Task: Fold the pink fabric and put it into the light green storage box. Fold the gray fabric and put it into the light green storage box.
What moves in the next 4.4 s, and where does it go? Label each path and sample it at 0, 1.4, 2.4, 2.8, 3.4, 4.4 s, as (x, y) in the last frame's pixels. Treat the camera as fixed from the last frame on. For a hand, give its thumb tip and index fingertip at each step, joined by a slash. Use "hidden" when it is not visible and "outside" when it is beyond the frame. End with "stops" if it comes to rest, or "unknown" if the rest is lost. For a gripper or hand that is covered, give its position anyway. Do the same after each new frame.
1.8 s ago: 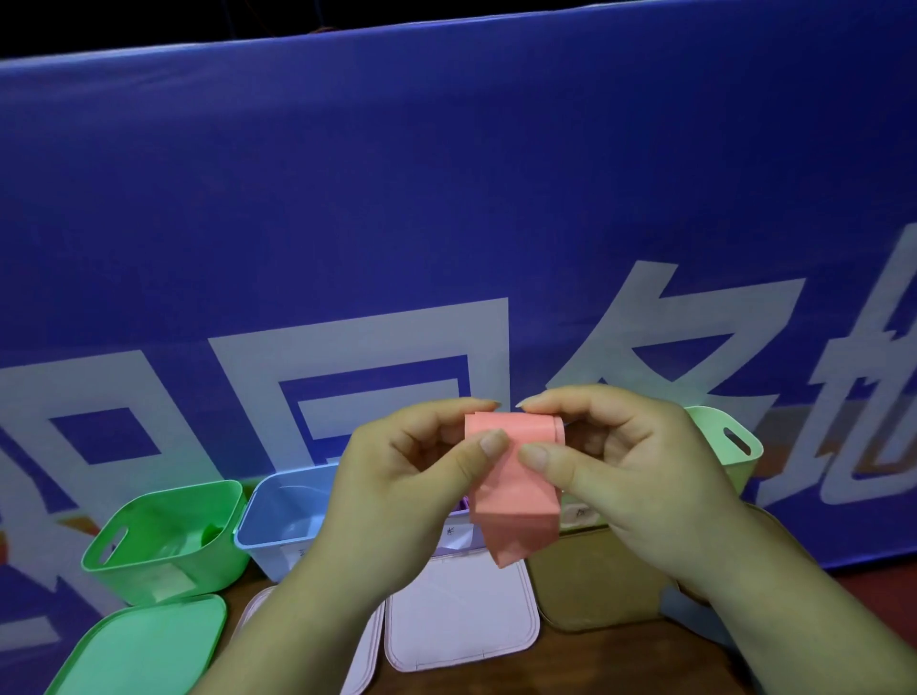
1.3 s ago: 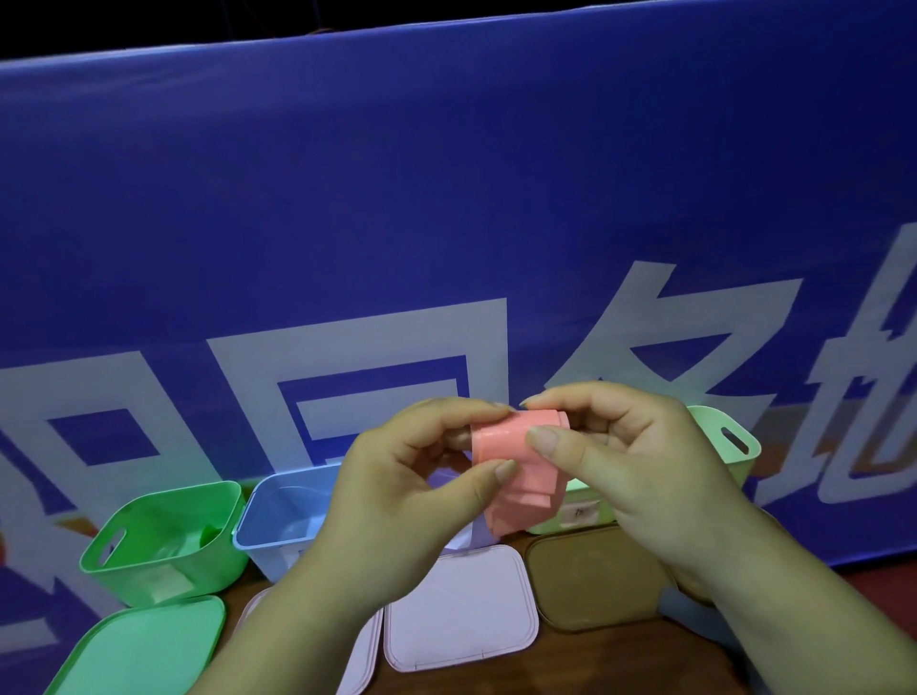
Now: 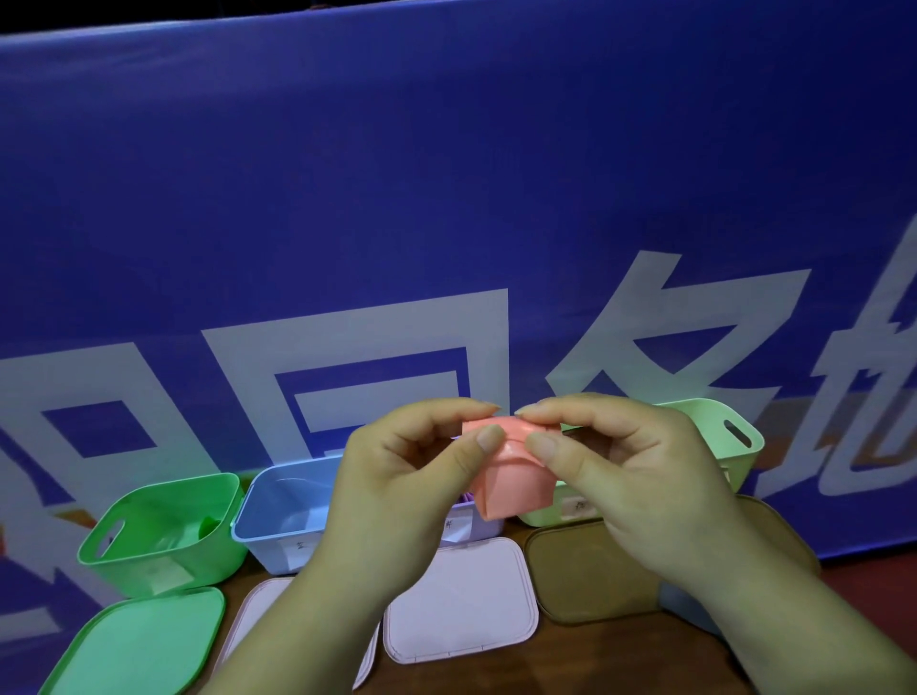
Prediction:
pink fabric band: (510, 466) (433, 501) (567, 481) stops
gray fabric band: (688, 608) (688, 608) (688, 608) (688, 608) (675, 597) (686, 552)
left hand: (489, 441)/(495, 416) (440, 514)/(440, 485) (568, 480)/(570, 476) (582, 467)/(569, 452) (670, 599)/(657, 567) (642, 527)/(650, 523)
right hand: (531, 438)/(524, 413) (456, 496)/(448, 485) (656, 520)/(650, 514) (679, 541)/(668, 529) (697, 606)/(676, 583) (789, 617)/(783, 596)

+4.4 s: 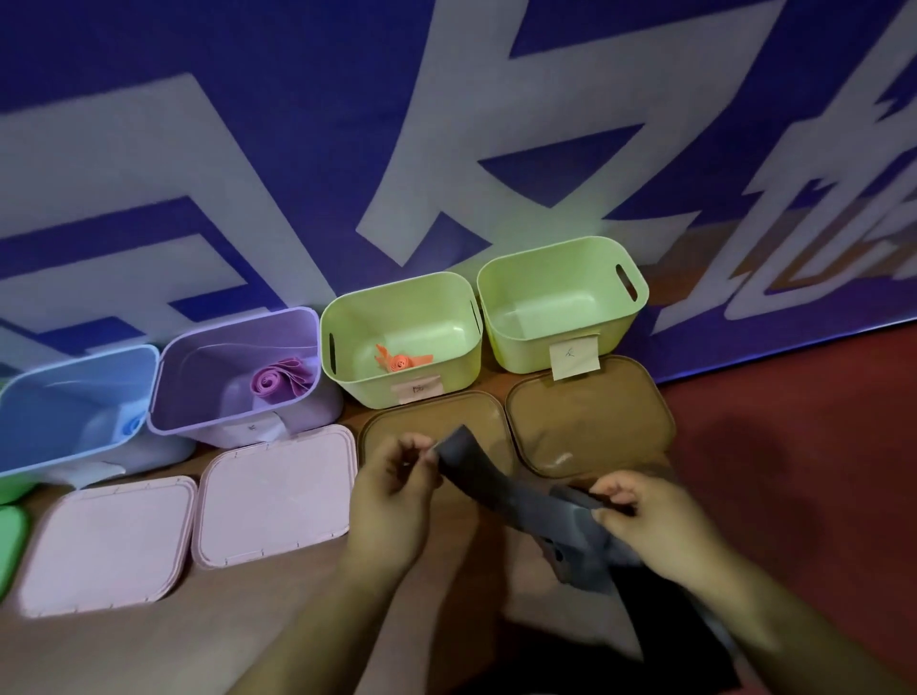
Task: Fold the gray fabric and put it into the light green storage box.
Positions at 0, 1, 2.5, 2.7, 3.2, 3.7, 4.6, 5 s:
gray fabric band: (484, 476) (516, 578) (332, 671) (272, 694) (345, 601) (429, 652) (486, 613) (522, 607)
gray fabric band: (576, 523) (679, 576) (401, 588) (323, 602) (328, 603) (425, 660) hidden hidden
gray fabric band: hidden hidden hidden hidden hidden hidden (640, 620) (649, 650)
left hand: (429, 455)/(436, 453) (490, 570)/(501, 569) (315, 627)/(307, 633) (279, 642)/(264, 647) (310, 587)/(287, 581) (402, 567)/(390, 565) (466, 600)/(477, 605) (516, 626)/(534, 632)
right hand: (598, 518)/(595, 503) (702, 626)/(716, 590) (425, 578)/(403, 562) (342, 600)/(335, 576) (341, 592)/(350, 551) (439, 582)/(453, 562) (648, 612)/(645, 591) (648, 666)/(639, 653)

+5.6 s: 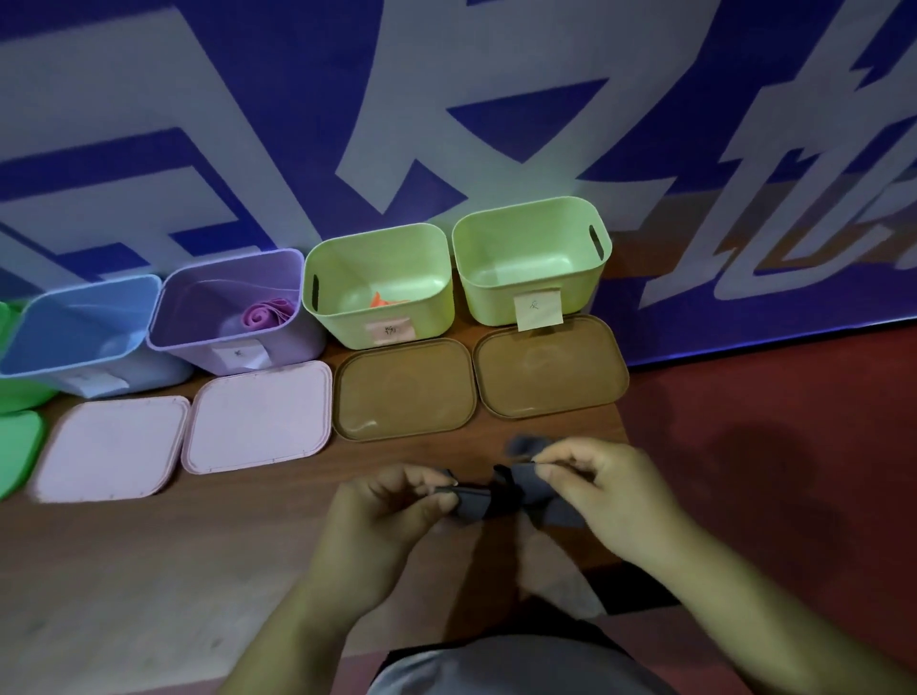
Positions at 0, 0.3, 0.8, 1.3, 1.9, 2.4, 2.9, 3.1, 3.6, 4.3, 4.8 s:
gray fabric band: (467, 500) (424, 512) (249, 542) (164, 558) (299, 498) (339, 476) (353, 468) (357, 470) (394, 483) (468, 491) (486, 494)
gray fabric band: (539, 484) (482, 465) (262, 517) (170, 550) hidden hidden hidden hidden hidden hidden hidden
gray fabric band: hidden hidden hidden hidden (564, 494) (582, 489) (557, 489) (552, 490) (520, 493) (560, 494) (562, 484)
left hand: (449, 501)/(450, 495) (411, 494)/(401, 480) (250, 510)/(233, 485) (177, 500)/(160, 439) (292, 483)/(287, 479) (326, 477)/(324, 472) (338, 472)/(340, 466) (343, 476)/(345, 470) (384, 483)/(387, 481) (448, 492)/(451, 491) (466, 495)/(471, 491)
right hand: (542, 470)/(535, 464) (482, 432)/(472, 424) (302, 485)/(287, 474) (205, 507)/(215, 481) (464, 512)/(468, 503) (496, 492)/(513, 462) (484, 496)/(507, 461) (474, 508)/(487, 465) (546, 503)/(560, 477) (603, 490)/(620, 489) (577, 506)/(588, 495)

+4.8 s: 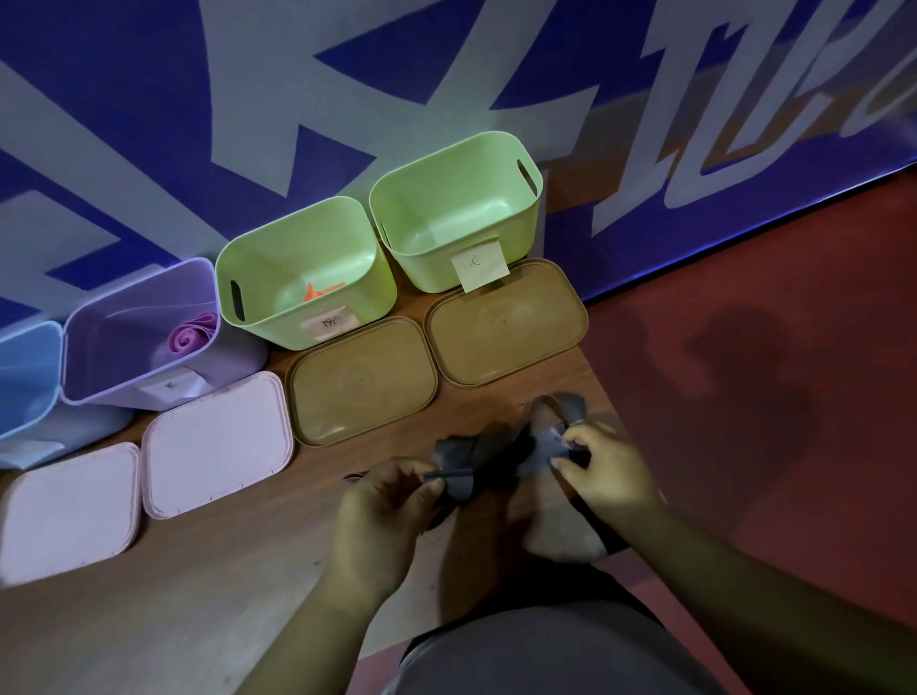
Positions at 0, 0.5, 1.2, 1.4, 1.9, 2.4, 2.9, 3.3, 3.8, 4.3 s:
gray fabric band: (453, 480) (447, 495) (313, 517) (265, 531) (59, 641) (32, 608) outside (16, 564) (109, 524) (193, 425)
gray fabric band: (542, 437) (539, 434) (417, 461) (371, 487) (123, 521) (33, 600) hidden hidden hidden hidden
left hand: (432, 486)/(436, 481) (430, 491)/(434, 487) (306, 490)/(298, 489) (259, 510)/(249, 509) (49, 591)/(47, 556) (37, 552)/outside outside outside (33, 392)/outside (121, 310)/(56, 195)
right hand: (556, 461)/(565, 447) (570, 454)/(575, 434) (448, 435)/(412, 415) (370, 443)/(333, 417) (154, 520)/(120, 463) (15, 544)/(2, 482) outside outside (103, 411)/outside (152, 261)/(64, 209)

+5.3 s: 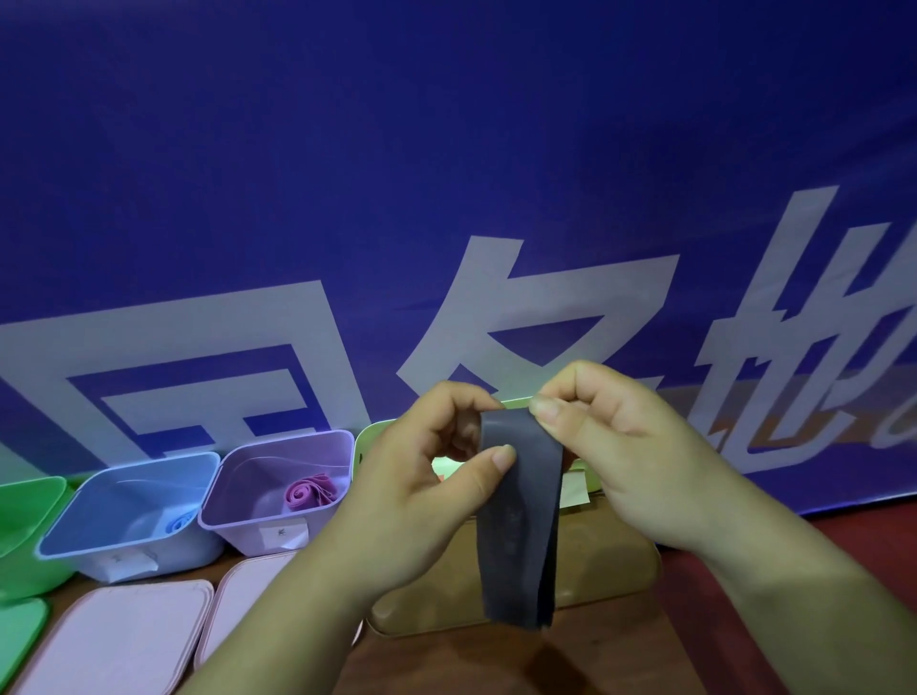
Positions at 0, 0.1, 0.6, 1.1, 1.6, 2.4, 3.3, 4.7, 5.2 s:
gray fabric band: (519, 513) (516, 513) (500, 517) (516, 511) (527, 493) (517, 507) (525, 512) (532, 510) (519, 497)
left hand: (507, 452)/(506, 418) (507, 454)/(508, 421) (496, 431)/(494, 396) (501, 411)/(505, 383) (525, 423)/(519, 386) (519, 446)/(519, 411) (534, 451)/(533, 423) (522, 467)/(511, 412) (502, 446)/(506, 402)
right hand: (539, 400)/(530, 421) (539, 399)/(530, 420) (528, 404)/(519, 405) (534, 413)/(530, 378) (539, 392)/(529, 377) (547, 394)/(541, 433) (555, 407)/(547, 440) (561, 417)/(534, 408) (538, 463)/(527, 406)

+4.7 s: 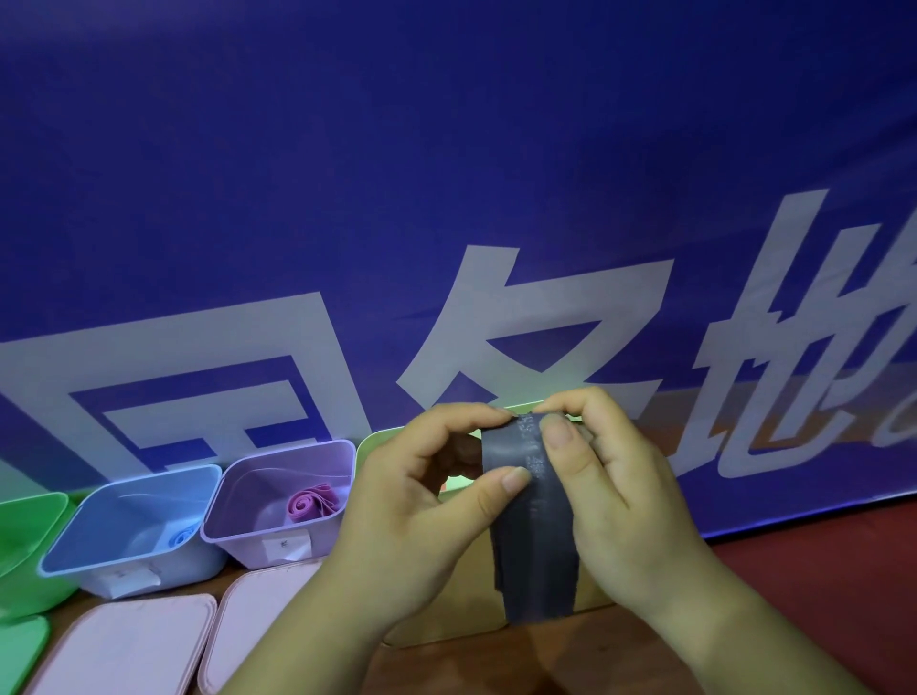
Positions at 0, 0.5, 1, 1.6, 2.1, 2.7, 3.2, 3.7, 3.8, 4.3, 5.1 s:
gray fabric band: (532, 516) (519, 504) (522, 512) (515, 509) (534, 502) (522, 495) (522, 494) (526, 486) (529, 488) (532, 486) (545, 493)
left hand: (521, 473)/(509, 419) (501, 453)/(504, 410) (517, 474)/(511, 407) (510, 460)/(500, 404) (515, 473)/(505, 404) (504, 454)/(500, 404) (505, 471)/(496, 406) (510, 461)/(506, 403) (516, 481)/(503, 402) (514, 475)/(501, 401) (521, 494)/(515, 432)
right hand: (558, 424)/(532, 415) (537, 470)/(525, 413) (541, 450)/(533, 407) (530, 475)/(519, 407) (547, 442)/(535, 395) (535, 473)/(526, 402) (538, 458)/(525, 403) (537, 487)/(528, 405) (541, 480)/(532, 403) (547, 473)/(532, 399) (558, 452)/(535, 416)

